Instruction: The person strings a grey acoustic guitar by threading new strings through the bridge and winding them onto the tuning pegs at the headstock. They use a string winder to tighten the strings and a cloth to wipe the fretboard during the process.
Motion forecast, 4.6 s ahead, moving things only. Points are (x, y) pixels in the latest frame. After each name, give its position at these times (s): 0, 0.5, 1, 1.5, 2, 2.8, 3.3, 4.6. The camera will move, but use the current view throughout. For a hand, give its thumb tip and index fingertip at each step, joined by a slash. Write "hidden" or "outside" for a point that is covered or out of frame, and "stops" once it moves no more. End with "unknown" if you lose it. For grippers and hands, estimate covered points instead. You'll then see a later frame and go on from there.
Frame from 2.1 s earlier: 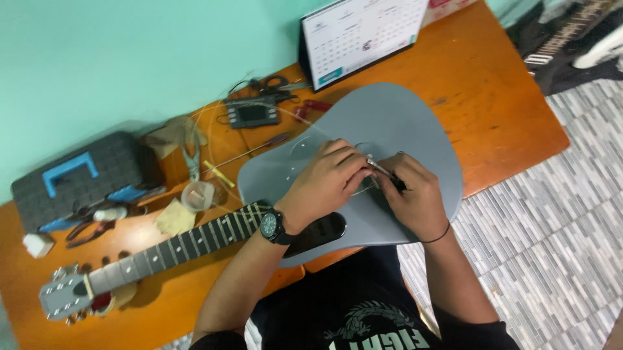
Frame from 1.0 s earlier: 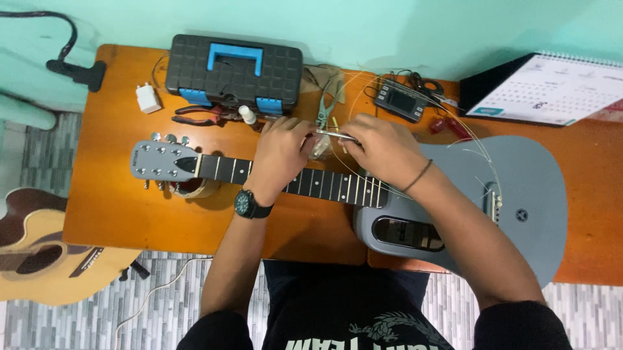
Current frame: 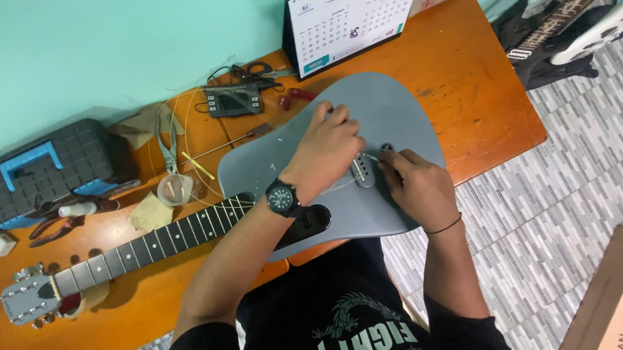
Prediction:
metal cutters with one black grip: (383, 163) (377, 164) (377, 164) (379, 166) (302, 200) (162, 206) (236, 195) (369, 160)
white bridge pin: hidden hidden hidden (348, 156) (270, 200) (148, 198) hidden hidden
left hand: (351, 145)/(353, 149) (356, 142)/(352, 151) (358, 148)/(359, 150) (339, 156)/(342, 155) (268, 209)/(265, 197) (143, 201)/(144, 198) (191, 200)/(183, 198) (348, 152)/(349, 150)
right hand: (385, 164)/(383, 159) (382, 168)/(379, 168) (384, 163)/(383, 170) (356, 164)/(359, 152) (274, 199)/(276, 202) (163, 211)/(167, 206) (228, 193)/(221, 186) (384, 168)/(373, 157)

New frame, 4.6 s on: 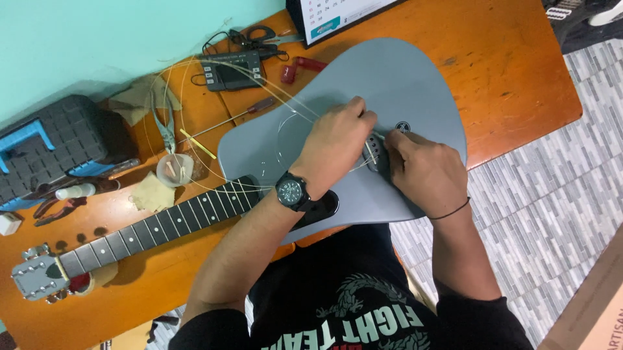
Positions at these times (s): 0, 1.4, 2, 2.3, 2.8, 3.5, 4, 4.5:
metal cutters with one black grip: (385, 140) (380, 133) (411, 148) (346, 159) (144, 180) (144, 154) (134, 206) (121, 247)
small clear plastic cup: (175, 169) (175, 169) (175, 169) (175, 169) (175, 169) (174, 167) (135, 217) (135, 241)
white bridge pin: hidden hidden (377, 128) (303, 166) (148, 198) hidden hidden hidden
left hand: (361, 130)/(363, 128) (354, 134)/(351, 128) (356, 139)/(352, 118) (286, 186)/(284, 177) (167, 245)/(165, 244) (141, 252)/(138, 247) (132, 232)/(64, 229) (129, 262)/(64, 260)
right hand: (401, 149)/(389, 137) (374, 131)/(386, 144) (393, 122)/(388, 117) (315, 157)/(310, 150) (147, 188)/(151, 185) (155, 161)/(162, 157) (116, 217)/(112, 207) (111, 250)/(79, 246)

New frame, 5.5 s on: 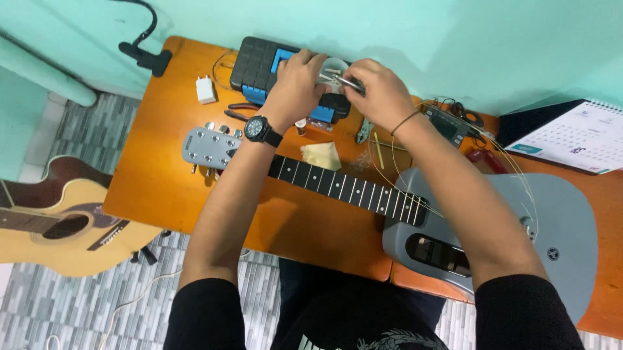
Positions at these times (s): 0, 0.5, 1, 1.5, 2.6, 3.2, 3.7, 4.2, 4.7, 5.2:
metal cutters with one black grip: (351, 85) (373, 86) (411, 232) (396, 219) (279, 138) hidden hidden (306, 138) stops
small bottle with white cap: (301, 124) (301, 124) (301, 124) (301, 124) (301, 124) (265, 134) (268, 136) (297, 128) (302, 124) (306, 122)
left hand: (325, 84)/(326, 57) (339, 89)/(333, 52) (406, 238)/(405, 217) (379, 219)/(378, 215) (334, 198)/(339, 193) (334, 202)/(339, 197) (335, 201)/(339, 198) (334, 200)/(339, 196) (338, 199)/(342, 198) (494, 247)/(490, 241)
right hand: (346, 87)/(345, 82) (355, 90)/(361, 67) (412, 250)/(403, 218) (410, 235)/(396, 208) (294, 145)/(298, 147) (284, 137)/(280, 131) (282, 138)/(272, 127) (303, 131)/(290, 120) (306, 119)/(294, 105) (590, 248)/(570, 244)

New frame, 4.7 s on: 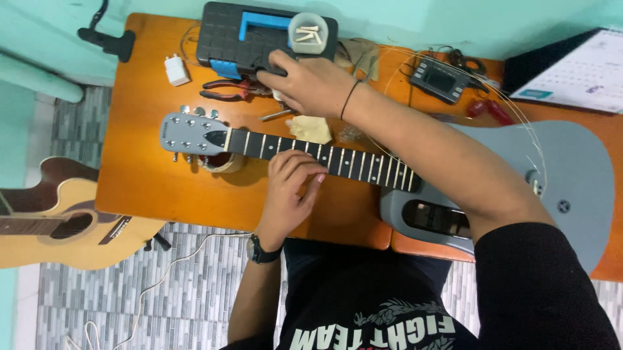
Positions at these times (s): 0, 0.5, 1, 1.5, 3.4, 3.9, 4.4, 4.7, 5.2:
bronze guitar string: (427, 180) (427, 180) (390, 170) (400, 164) outside (364, 5) (356, 46) (364, 58) (359, 59)
left hand: (322, 174)/(325, 172) (492, 207)/(487, 201) (552, 213)/(568, 220) (570, 215)/(561, 212) (441, 20)/(446, 22) (430, 3)/(434, 3) (433, 41)/(442, 50) (434, 55)/(443, 64) (431, 69)/(428, 88)
right hand: (281, 90)/(264, 75) (600, 199)/(578, 196) (558, 222)/(563, 221) (555, 217)/(559, 219) unknown

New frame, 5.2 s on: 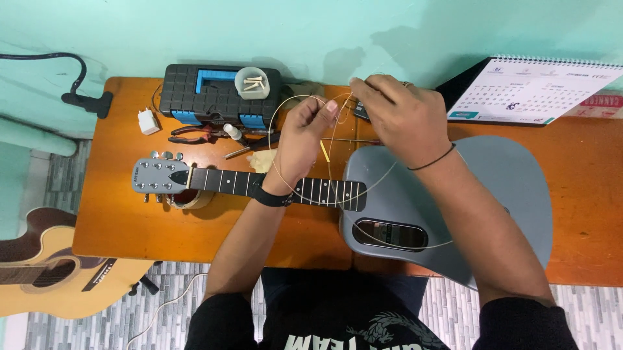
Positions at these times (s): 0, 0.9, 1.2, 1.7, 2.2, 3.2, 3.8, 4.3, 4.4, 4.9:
bronze guitar string: (297, 97) (369, 128) (397, 101) (264, 156) (256, 203) (236, 212) (227, 202) (279, 212) (273, 216) (225, 208)
left hand: (334, 102)/(338, 118) (251, 92)/(262, 97) (268, 154)/(277, 144) (268, 189)/(294, 187) (281, 222)/(279, 220) (212, 230)/(226, 241) (224, 217)/(234, 218) (267, 216)/(285, 214) (258, 218)/(277, 216) (193, 212)/(212, 212)
right hand: (368, 86)/(354, 86) (557, 43)/(487, 10) (489, 119)/(456, 101) (304, 205)/(286, 172) (295, 232)/(265, 188) (267, 188)/(253, 191) (264, 230)/(266, 229) (277, 198)/(270, 199) (286, 180)/(278, 180) (279, 211)/(273, 212)

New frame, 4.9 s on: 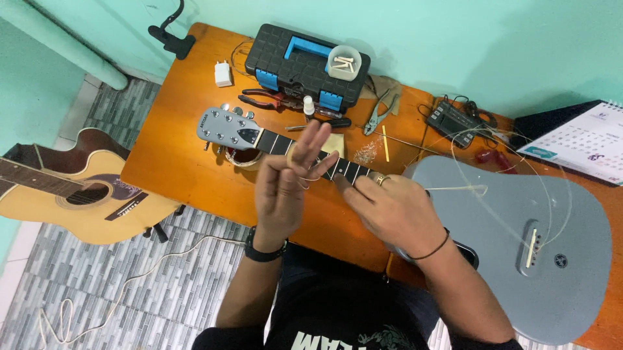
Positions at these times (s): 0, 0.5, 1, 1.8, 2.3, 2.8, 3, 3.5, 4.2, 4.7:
bronze guitar string: (310, 175) (351, 186) (311, 176) (361, 193) (363, 212) (361, 199) (363, 198) (366, 197) (367, 201) (362, 194)
left hand: (290, 169)/(303, 174) (342, 203)/(354, 211) (296, 172)/(307, 171) (346, 194)/(361, 198) (353, 204)/(387, 200) (351, 201)/(361, 193) (352, 199)/(359, 188) (350, 193)/(357, 187) (354, 187)/(363, 175) (347, 187)/(356, 191)
right hand: (354, 193)/(347, 193) (383, 166)/(372, 162) (356, 189)/(354, 191) (374, 220)/(359, 214) (368, 210)/(366, 210) (372, 190)/(370, 199) (376, 186)/(375, 194) (379, 177)/(377, 180) (374, 174)/(374, 172) (377, 188)/(362, 189)

